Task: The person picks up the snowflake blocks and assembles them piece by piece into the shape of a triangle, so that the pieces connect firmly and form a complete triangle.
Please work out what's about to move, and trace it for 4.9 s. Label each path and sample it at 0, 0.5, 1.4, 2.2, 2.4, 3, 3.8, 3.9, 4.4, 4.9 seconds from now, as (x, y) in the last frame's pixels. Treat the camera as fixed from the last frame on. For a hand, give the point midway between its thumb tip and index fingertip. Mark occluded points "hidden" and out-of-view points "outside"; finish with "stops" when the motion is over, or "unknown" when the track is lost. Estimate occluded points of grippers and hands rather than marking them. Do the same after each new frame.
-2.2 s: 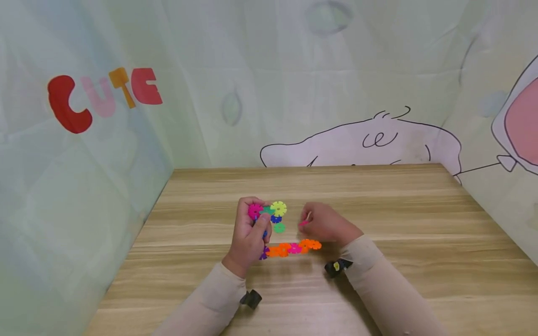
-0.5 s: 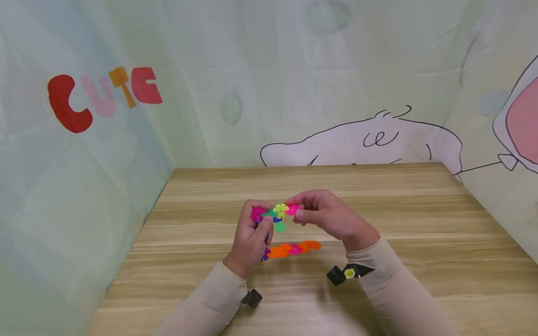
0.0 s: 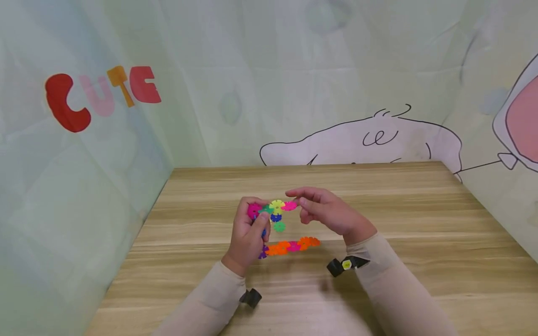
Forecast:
light green snowflake block: (279, 227) (279, 227) (300, 230) (305, 228) (301, 208) (302, 201) (300, 206) (301, 206) (297, 203) (294, 200)
right hand: (281, 200) (275, 223) (291, 230) (294, 226) (290, 207) (292, 200) (289, 204) (289, 205) (288, 195) (272, 209)

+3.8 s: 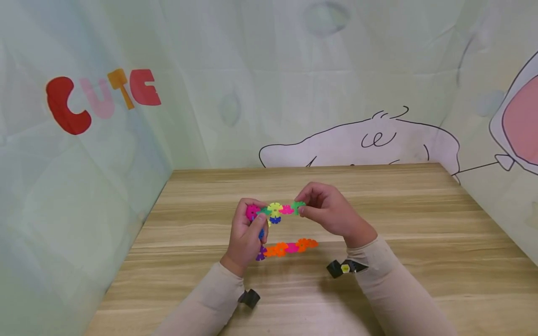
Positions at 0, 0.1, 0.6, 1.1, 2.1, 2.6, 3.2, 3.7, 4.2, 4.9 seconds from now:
small yellow snowflake block: (268, 223) (268, 223) (268, 223) (268, 223) (284, 228) (302, 229) (308, 230) (304, 214) (304, 198) (304, 199)
right hand: (288, 206) (287, 206) (286, 196) (271, 211) (279, 221) (291, 224) (299, 231) (292, 216) (293, 198) (293, 200)

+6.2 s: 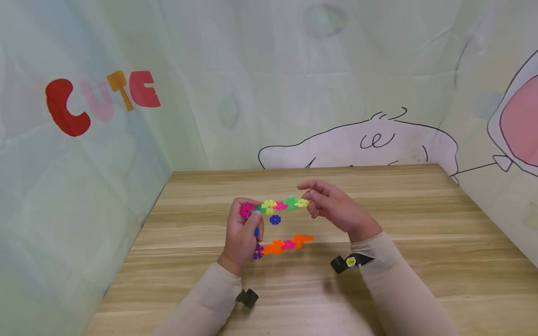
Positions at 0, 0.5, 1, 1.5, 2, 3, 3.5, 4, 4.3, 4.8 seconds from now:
dark blue snowflake block: (275, 219) (275, 219) (280, 221) (299, 228) (301, 232) (303, 209) (311, 195) stops
right hand: (291, 192) (274, 207) (276, 215) (291, 218) (293, 232) (292, 208) (300, 195) stops

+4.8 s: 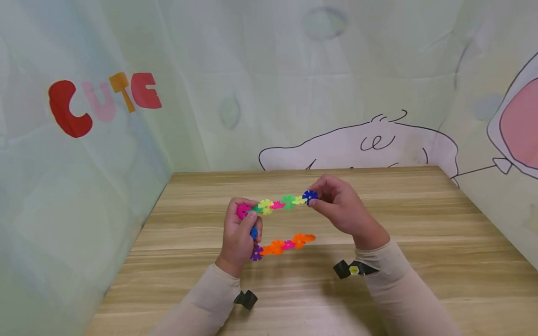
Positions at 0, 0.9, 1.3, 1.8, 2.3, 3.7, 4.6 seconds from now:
multicolored snowflake block assembly: (273, 226) (258, 210) (263, 212) (259, 211) (258, 210) (270, 208) (274, 210)
pink snowflake block: (277, 204) (254, 190) (260, 190) (255, 189) (253, 188) (267, 193) (269, 195)
light green snowflake block: (288, 202) (263, 182) (270, 184) (265, 182) (262, 181) (275, 184) (277, 186)
small yellow snowflake block: (299, 200) (274, 178) (280, 179) (275, 176) (272, 175) (285, 177) (286, 179)
dark blue snowflake block: (310, 197) (284, 172) (290, 173) (284, 170) (281, 169) (293, 170) (295, 171)
left hand: (246, 206) (222, 200) (228, 200) (224, 200) (221, 200) (240, 203) (243, 204)
right hand: (298, 197) (277, 210) (279, 204) (278, 205) (278, 207) (282, 189) (286, 188)

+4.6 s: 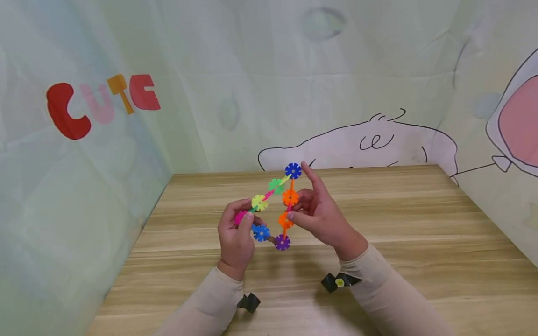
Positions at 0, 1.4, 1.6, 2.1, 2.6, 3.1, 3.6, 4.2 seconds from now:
multicolored snowflake block assembly: (272, 210) (278, 212) (281, 212) (288, 214) (291, 216) (291, 215) (283, 208) (287, 209)
pink snowflake block: (268, 195) (274, 198) (276, 199) (282, 201) (285, 202) (285, 202) (275, 194) (278, 196)
light green snowflake block: (276, 186) (281, 189) (283, 189) (289, 191) (291, 193) (292, 193) (281, 184) (284, 185)
small yellow snowflake block: (285, 179) (289, 183) (291, 181) (296, 183) (298, 185) (299, 183) (286, 175) (291, 175)
dark blue snowflake block: (293, 171) (298, 174) (299, 173) (303, 173) (305, 175) (306, 174) (292, 165) (297, 166)
left hand: (242, 205) (248, 210) (250, 210) (258, 214) (261, 215) (261, 214) (255, 207) (257, 209)
right hand: (284, 188) (286, 189) (288, 188) (292, 182) (295, 181) (295, 180) (294, 180) (293, 184)

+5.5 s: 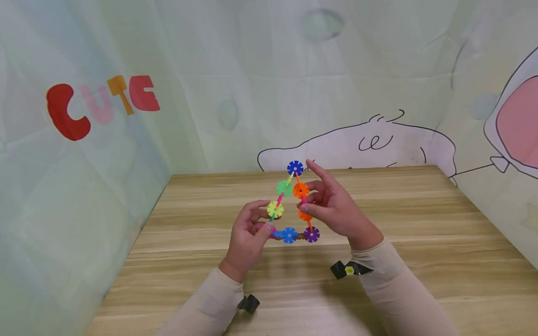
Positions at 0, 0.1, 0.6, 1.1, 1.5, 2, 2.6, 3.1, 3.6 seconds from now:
multicolored snowflake block assembly: (291, 211) (291, 211) (292, 212) (293, 214) (295, 213) (296, 215) (296, 222) (299, 232) (297, 236)
pink snowflake block: (280, 199) (280, 199) (281, 200) (283, 201) (283, 202) (283, 204) (284, 212) (289, 222) (287, 228)
light green snowflake block: (285, 188) (284, 187) (284, 188) (286, 190) (286, 191) (287, 194) (288, 202) (291, 215) (290, 222)
small yellow snowflake block: (290, 178) (290, 177) (288, 177) (290, 181) (291, 182) (289, 184) (291, 194) (295, 207) (293, 215)
dark blue snowflake block: (295, 168) (295, 168) (293, 167) (294, 170) (294, 171) (292, 174) (295, 186) (297, 202) (295, 209)
left hand: (262, 213) (261, 211) (263, 212) (266, 215) (269, 216) (275, 223) (276, 229) (281, 236) (279, 242)
right hand: (293, 184) (293, 184) (291, 185) (290, 189) (289, 196) (289, 196) (294, 206) (295, 216) (294, 223)

